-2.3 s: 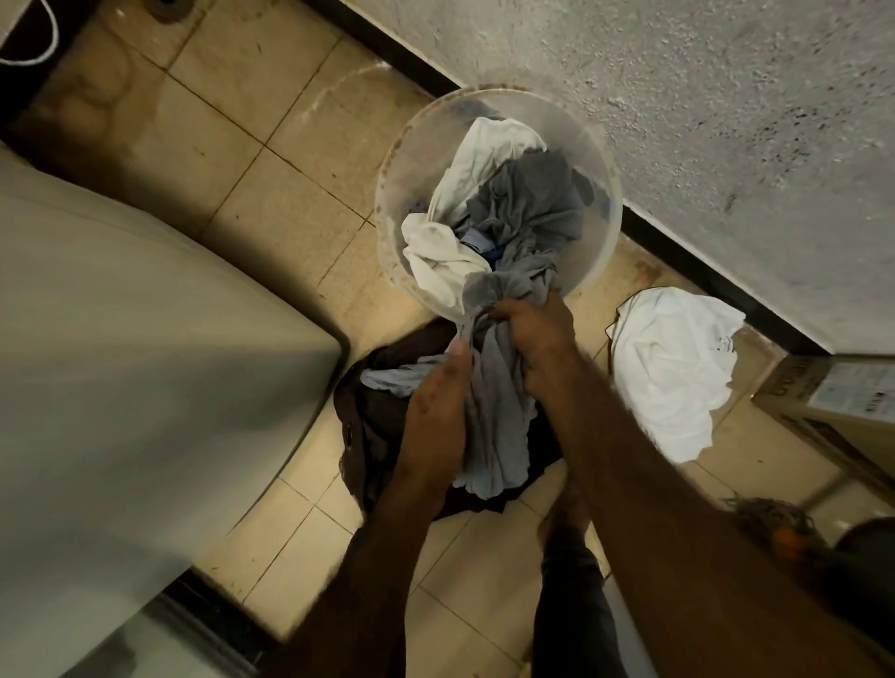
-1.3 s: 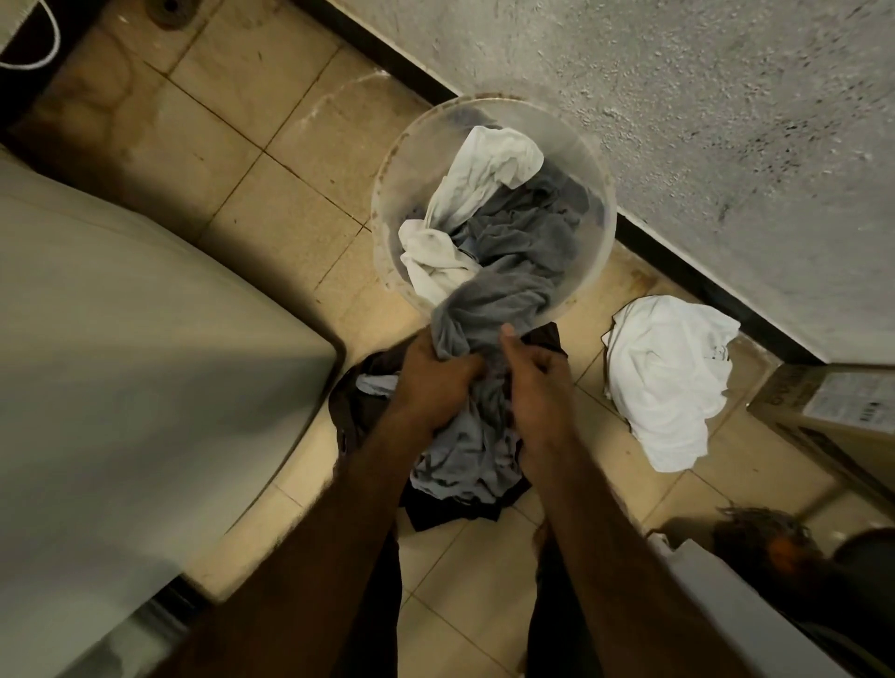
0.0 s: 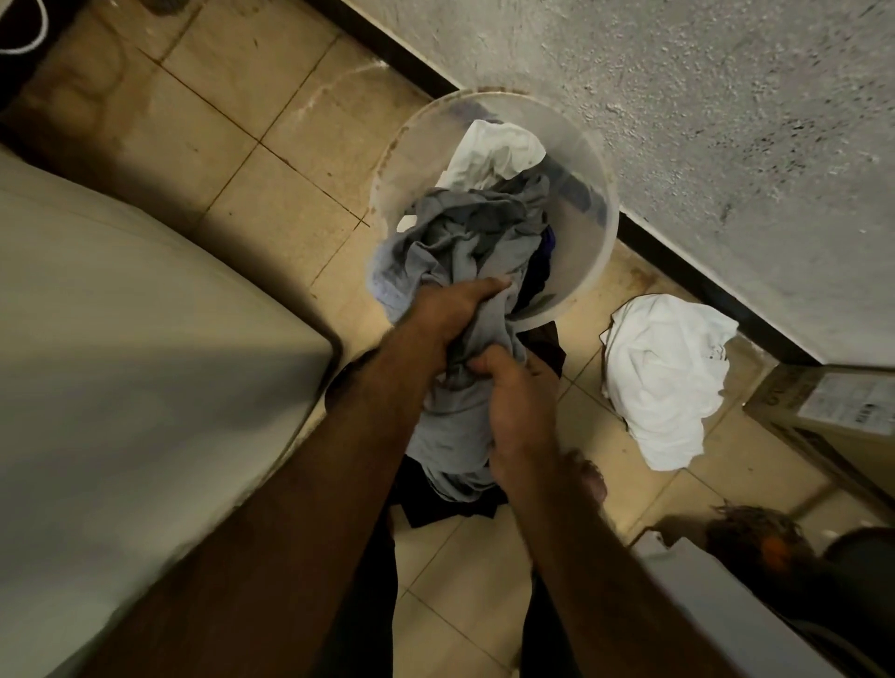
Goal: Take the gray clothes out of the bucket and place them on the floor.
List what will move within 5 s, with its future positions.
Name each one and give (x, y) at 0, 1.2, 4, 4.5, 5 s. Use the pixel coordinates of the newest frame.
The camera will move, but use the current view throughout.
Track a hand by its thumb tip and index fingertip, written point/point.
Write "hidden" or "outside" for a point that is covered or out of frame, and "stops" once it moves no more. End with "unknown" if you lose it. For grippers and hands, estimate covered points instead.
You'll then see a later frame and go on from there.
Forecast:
gray garment: (473, 308) (475, 353) (470, 349) (468, 334) (461, 355)
left hand: (516, 279)/(484, 292) (430, 292)/(426, 331) (474, 255)/(483, 262) (453, 316)/(470, 317) (471, 431)/(473, 437)
right hand: (478, 361)/(471, 370) (499, 336)/(487, 341) (483, 304)/(482, 289) (489, 275)/(492, 286) (421, 274)/(488, 270)

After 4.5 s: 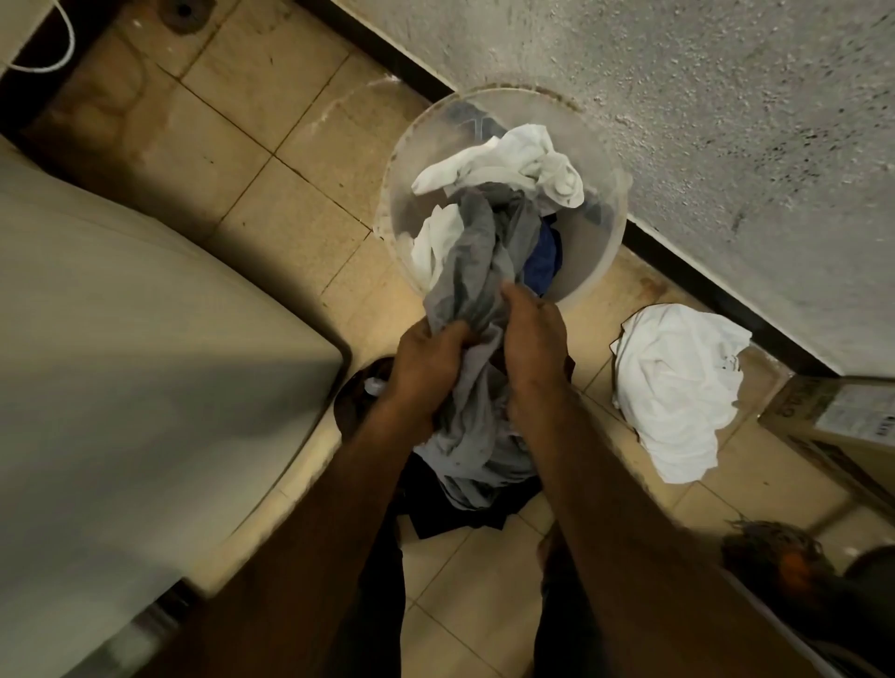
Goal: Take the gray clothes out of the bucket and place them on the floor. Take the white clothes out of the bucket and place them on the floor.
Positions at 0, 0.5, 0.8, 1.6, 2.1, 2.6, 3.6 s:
gray garment: (478, 343) (472, 363) (479, 368) (475, 397) (471, 416) (473, 429) (496, 428)
white garment: (436, 243) (436, 243) (436, 243) (436, 243) (436, 243) (436, 243) (417, 212)
left hand: (463, 324)/(480, 326) (481, 441)/(483, 446) (491, 409)/(485, 378) (460, 320)/(480, 320) (436, 375)/(454, 389) (478, 345)/(466, 355) (493, 380)/(468, 293)
right hand: (499, 284)/(502, 295) (431, 282)/(497, 279) (478, 309)/(490, 309) (480, 300)/(475, 320) (478, 356)/(472, 364) (472, 381)/(462, 384) (435, 249)/(443, 230)

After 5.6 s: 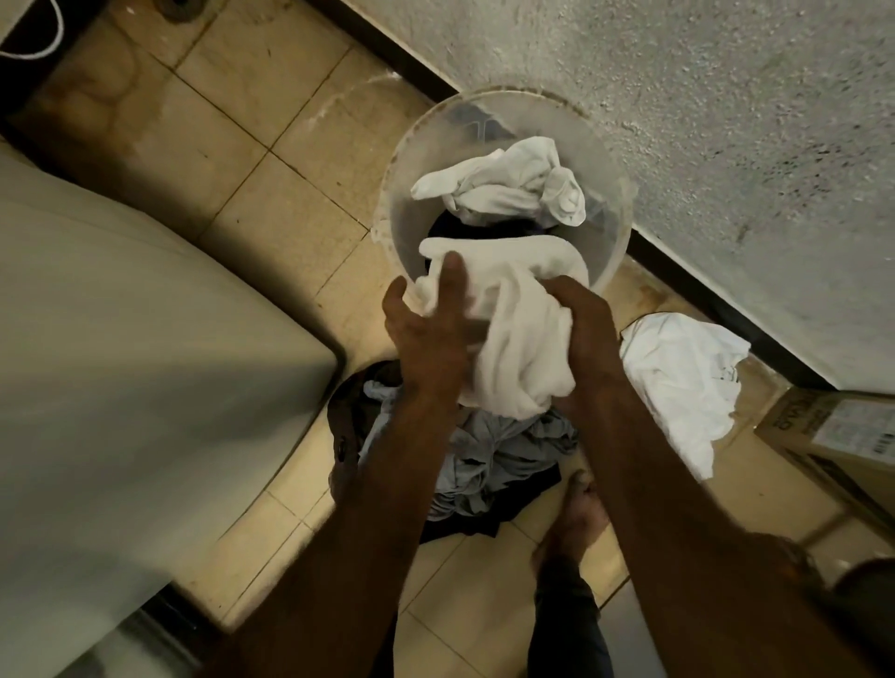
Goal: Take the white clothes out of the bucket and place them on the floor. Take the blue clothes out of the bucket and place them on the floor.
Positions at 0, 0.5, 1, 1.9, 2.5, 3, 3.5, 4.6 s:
white garment: (512, 322) (574, 363) (629, 400) (658, 379) stops
blue, navy and light blue garment: (502, 260) (502, 260) (502, 260) (502, 260) (495, 266) (505, 264) (514, 280) (521, 351)

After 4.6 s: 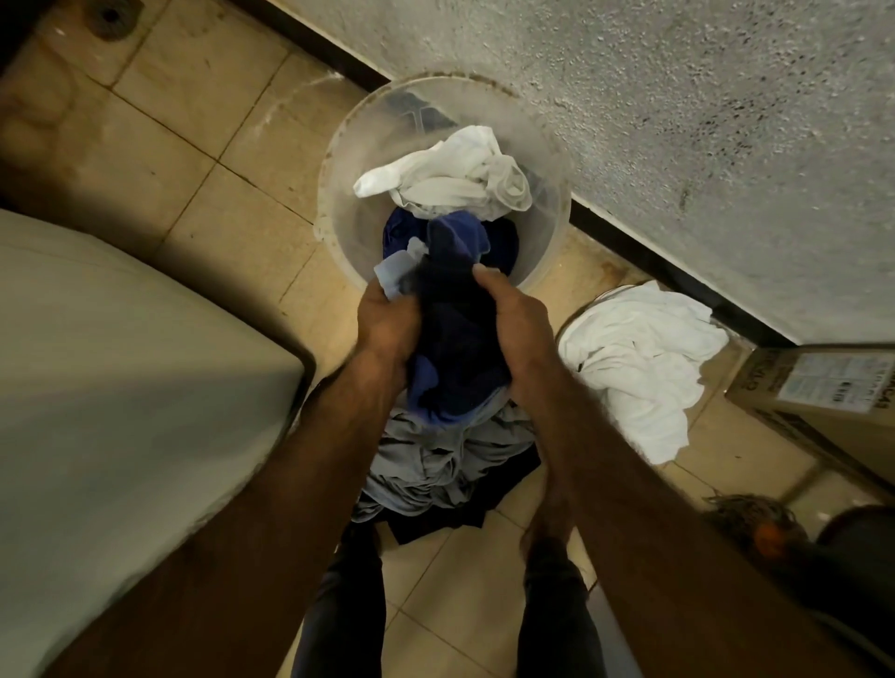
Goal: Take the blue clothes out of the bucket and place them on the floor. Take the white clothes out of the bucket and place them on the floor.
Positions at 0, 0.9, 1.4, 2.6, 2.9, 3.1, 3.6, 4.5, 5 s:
blue, navy and light blue garment: (450, 328) (449, 312) (460, 338) (439, 390) (433, 396) (438, 440) (409, 467) (353, 407) (353, 407)
white garment: (452, 175) (452, 175) (452, 175) (452, 175) (452, 175) (452, 175) (452, 175) (452, 203) (443, 221)
left hand: (425, 286)/(414, 273) (388, 248)/(369, 272) (450, 302)/(456, 306) (427, 345)/(414, 339) (421, 360)/(399, 344) (421, 388)/(432, 387) (419, 308)/(369, 266) (437, 312)/(424, 311) (428, 276)/(424, 275)
right hand: (461, 268)/(460, 292) (494, 283)/(478, 294) (489, 285)/(469, 314) (434, 364)/(419, 375) (444, 315)/(436, 331) (422, 337)/(435, 332) (416, 391)/(428, 394) (435, 251)/(451, 223) (437, 244)/(445, 255)

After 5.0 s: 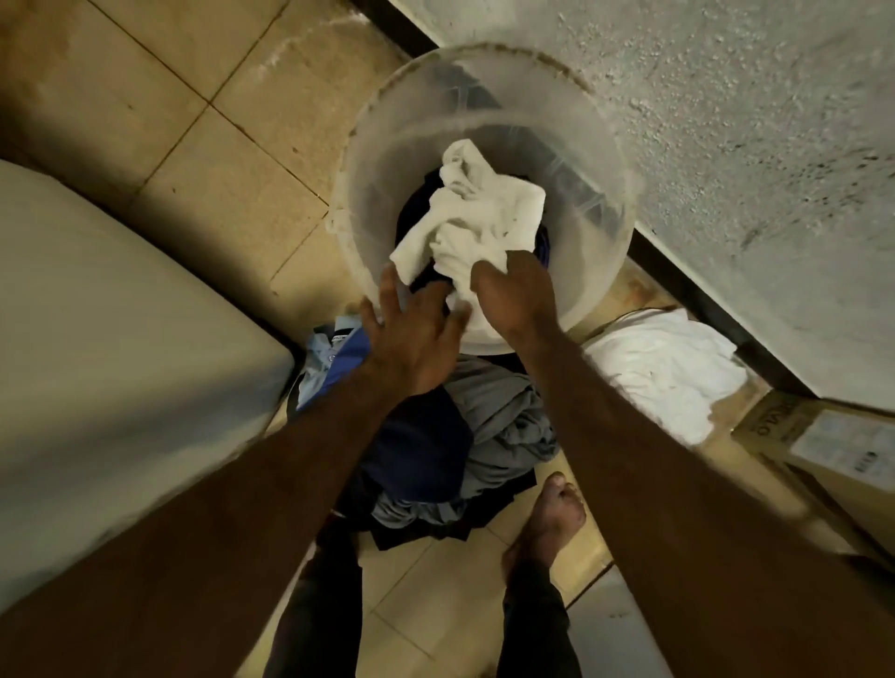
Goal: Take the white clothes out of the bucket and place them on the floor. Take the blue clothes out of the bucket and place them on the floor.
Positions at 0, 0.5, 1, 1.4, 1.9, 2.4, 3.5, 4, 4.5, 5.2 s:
white garment: (475, 226) (470, 295) (471, 381) (466, 369) (627, 408) (660, 376) stops
navy blue garment: (427, 224) (427, 224) (427, 224) (427, 224) (427, 224) (427, 224) (427, 224) (446, 208) (462, 233) (498, 382)
left hand: (460, 301)/(451, 292) (453, 304)/(444, 287) (466, 381)/(485, 368) (443, 324)/(468, 336) (732, 377)/(692, 378) (728, 412)/(713, 408) (443, 315)/(439, 319) (445, 321)/(441, 317) (435, 308)/(439, 306) (445, 381)/(460, 374)
right hand: (475, 265)/(478, 273) (518, 296)/(506, 314) (515, 319)/(496, 318) (514, 306)/(496, 327) (731, 424)/(731, 406) (751, 437)/(750, 432) (437, 296)/(450, 268) (455, 274)/(469, 269) (477, 302)/(491, 318) (504, 324)/(542, 335)

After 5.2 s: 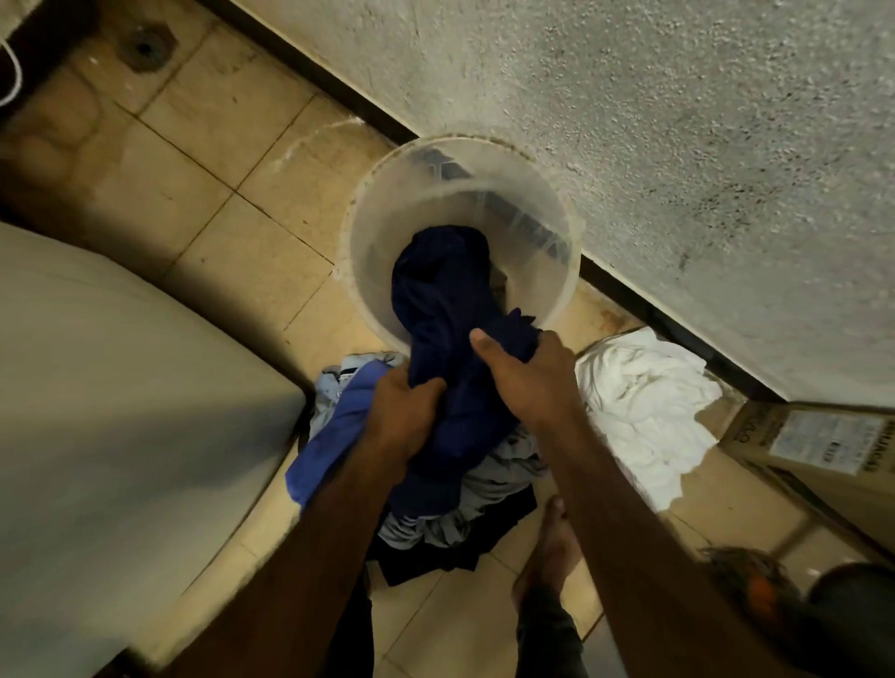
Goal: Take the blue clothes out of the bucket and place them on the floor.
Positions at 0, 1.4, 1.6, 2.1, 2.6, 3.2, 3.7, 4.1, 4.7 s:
navy blue garment: (454, 343) (456, 436) (453, 407) (444, 424) (424, 419) (447, 432) (440, 435) (417, 440) (428, 453)
left hand: (433, 382)/(445, 377) (472, 340)/(442, 335) (451, 359)/(438, 345) (440, 448)/(450, 434) (471, 332)/(442, 358) (442, 452)/(453, 438) (449, 442)/(429, 383) (448, 353)/(425, 343) (402, 400)/(412, 402)
right hand: (472, 327)/(509, 341) (453, 411)/(456, 420) (448, 363)/(441, 380) (416, 343)/(483, 344) (432, 431)/(426, 421) (444, 352)/(495, 369) (466, 369)/(476, 347) (427, 427)/(416, 420) (449, 363)/(454, 360)

